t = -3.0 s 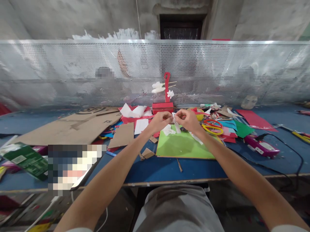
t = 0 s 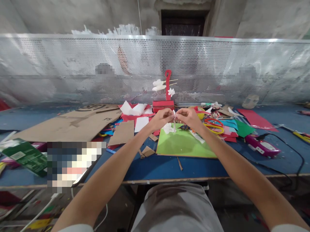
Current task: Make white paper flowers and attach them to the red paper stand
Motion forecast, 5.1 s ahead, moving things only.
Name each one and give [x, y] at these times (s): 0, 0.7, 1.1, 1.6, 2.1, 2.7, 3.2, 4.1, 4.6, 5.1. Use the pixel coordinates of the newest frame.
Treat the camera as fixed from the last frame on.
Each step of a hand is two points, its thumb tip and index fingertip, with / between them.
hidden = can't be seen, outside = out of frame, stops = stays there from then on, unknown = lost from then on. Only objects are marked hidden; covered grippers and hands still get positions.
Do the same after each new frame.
white tissue paper strip: [174, 115] [174, 115] [175, 115] [174, 116] [175, 117] [175, 116] [176, 119] [171, 111] [169, 112] [155, 106]
left hand: [176, 116]/[173, 118] [177, 116]/[174, 118] [176, 116]/[173, 117] [176, 115]/[173, 117] [175, 115]/[173, 117] [177, 117]/[174, 117] [175, 117]/[174, 118] [166, 110]/[163, 111] [163, 110]/[162, 108] [153, 103]/[150, 103]
right hand: [176, 115]/[176, 117] [176, 115]/[176, 117] [176, 115]/[176, 116] [176, 114]/[176, 116] [176, 114]/[176, 116] [176, 114]/[176, 116] [176, 115]/[176, 116] [180, 111]/[181, 113] [179, 114]/[180, 115] [188, 109]/[188, 111]

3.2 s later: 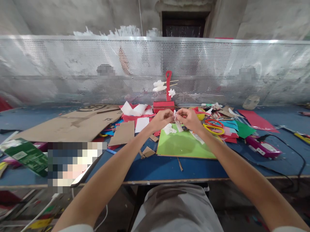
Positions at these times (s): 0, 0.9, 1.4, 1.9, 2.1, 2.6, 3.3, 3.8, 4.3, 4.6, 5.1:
white tissue paper strip: [176, 120] [172, 112] [170, 113] [155, 106] [159, 106] [165, 117] [176, 120] [180, 117] [179, 116] [181, 113] [182, 114]
white tissue paper strip: hidden hidden hidden [180, 112] [193, 116] [193, 121] hidden hidden hidden hidden hidden
left hand: [176, 118]/[175, 119] [167, 111]/[164, 112] [164, 110]/[162, 109] [154, 104]/[151, 104] [160, 105]/[156, 103] [170, 117]/[166, 112] [174, 124]/[174, 116] [177, 123]/[178, 119] [176, 118]/[176, 121] [178, 122]/[175, 123] [178, 123]/[175, 123]
right hand: [176, 116]/[176, 117] [180, 112]/[182, 114] [179, 114]/[180, 116] [188, 110]/[189, 112] [194, 111]/[194, 113] [197, 122]/[196, 115] [176, 124]/[170, 122] [179, 117]/[178, 115] [181, 113]/[181, 112] [181, 114]/[181, 111] [179, 119]/[178, 114]

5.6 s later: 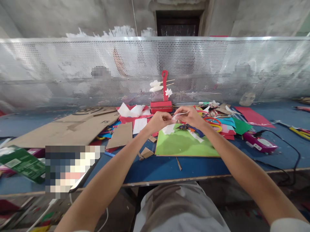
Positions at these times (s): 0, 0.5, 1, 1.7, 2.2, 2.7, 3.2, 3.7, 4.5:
white tissue paper strip: [177, 117] [177, 117] [177, 117] [174, 119] [163, 112] [157, 112] [163, 115] stops
white tissue paper strip: hidden hidden hidden hidden [168, 119] [178, 122] [183, 142] [195, 159] [183, 145]
left hand: [175, 122]/[172, 123] [176, 122]/[171, 123] [175, 120]/[172, 122] [167, 117]/[170, 116] [156, 111]/[157, 110] [156, 109]/[156, 112] [162, 113]/[161, 116] [163, 114]/[163, 117] [164, 114]/[164, 117]
right hand: [176, 118]/[176, 115] [176, 118]/[175, 115] [177, 118]/[177, 113] [175, 124]/[172, 115] [176, 123]/[174, 115] [179, 122]/[176, 117] [180, 139]/[176, 137] [181, 140]/[178, 139] [170, 137]/[169, 137]

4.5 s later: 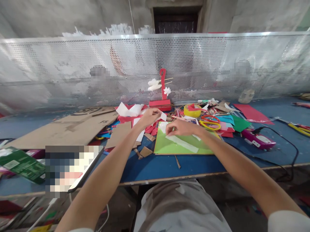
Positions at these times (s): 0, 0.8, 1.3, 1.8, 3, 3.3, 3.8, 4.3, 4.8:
white tissue paper strip: [163, 116] [164, 116] [164, 117] [164, 117] [165, 118] [166, 119] [165, 118] [165, 122] [167, 121]
white tissue paper strip: [182, 143] [174, 141] [169, 141] [164, 137] [168, 139] [169, 139] [174, 139] stops
left hand: [162, 113]/[162, 116] [162, 114]/[162, 117] [163, 114]/[162, 117] [163, 114]/[162, 117] [164, 115]/[163, 118] [164, 116]/[163, 119] [163, 115]/[163, 118] [165, 116]/[166, 118] [169, 118]/[165, 122]
right hand: [169, 136]/[168, 136] [176, 141]/[176, 138] [173, 141]/[169, 142] [167, 136]/[167, 139] [176, 145]/[176, 145] [178, 143]/[178, 143] [186, 111]/[186, 110] [184, 110]/[177, 105] [168, 123]/[162, 113]

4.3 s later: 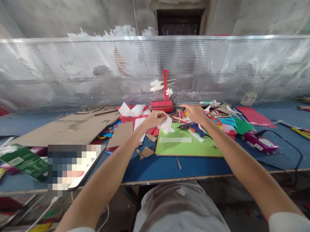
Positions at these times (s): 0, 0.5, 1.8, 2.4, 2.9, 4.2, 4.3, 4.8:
white tissue paper strip: [167, 122] [169, 122] [175, 116] [176, 115] [177, 115] [175, 120] [175, 119] [177, 112]
left hand: [167, 117]/[167, 119] [170, 119]/[166, 123] [171, 119]/[170, 120] [170, 119]/[170, 120] [172, 122]/[174, 118] [173, 125]/[172, 126] [173, 125]/[172, 125] [174, 124]/[172, 121]
right hand: [186, 112]/[179, 106] [170, 124]/[164, 114] [175, 116]/[174, 115] [176, 115]/[175, 114] [178, 112]/[178, 112] [174, 121]/[173, 121] [174, 119]/[173, 119] [175, 115]/[174, 116]

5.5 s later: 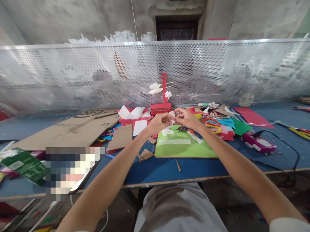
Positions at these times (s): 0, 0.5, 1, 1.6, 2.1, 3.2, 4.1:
left hand: [173, 123]/[176, 120] [172, 119]/[171, 118] [170, 116]/[167, 113] [168, 116]/[170, 114] [166, 117]/[169, 114] [171, 120]/[169, 122] [172, 118]/[170, 121]
right hand: [174, 119]/[173, 115] [173, 116]/[172, 116] [169, 123]/[169, 118] [170, 122]/[170, 120] [171, 122]/[171, 121] [169, 125]/[169, 120] [171, 118]/[170, 118]

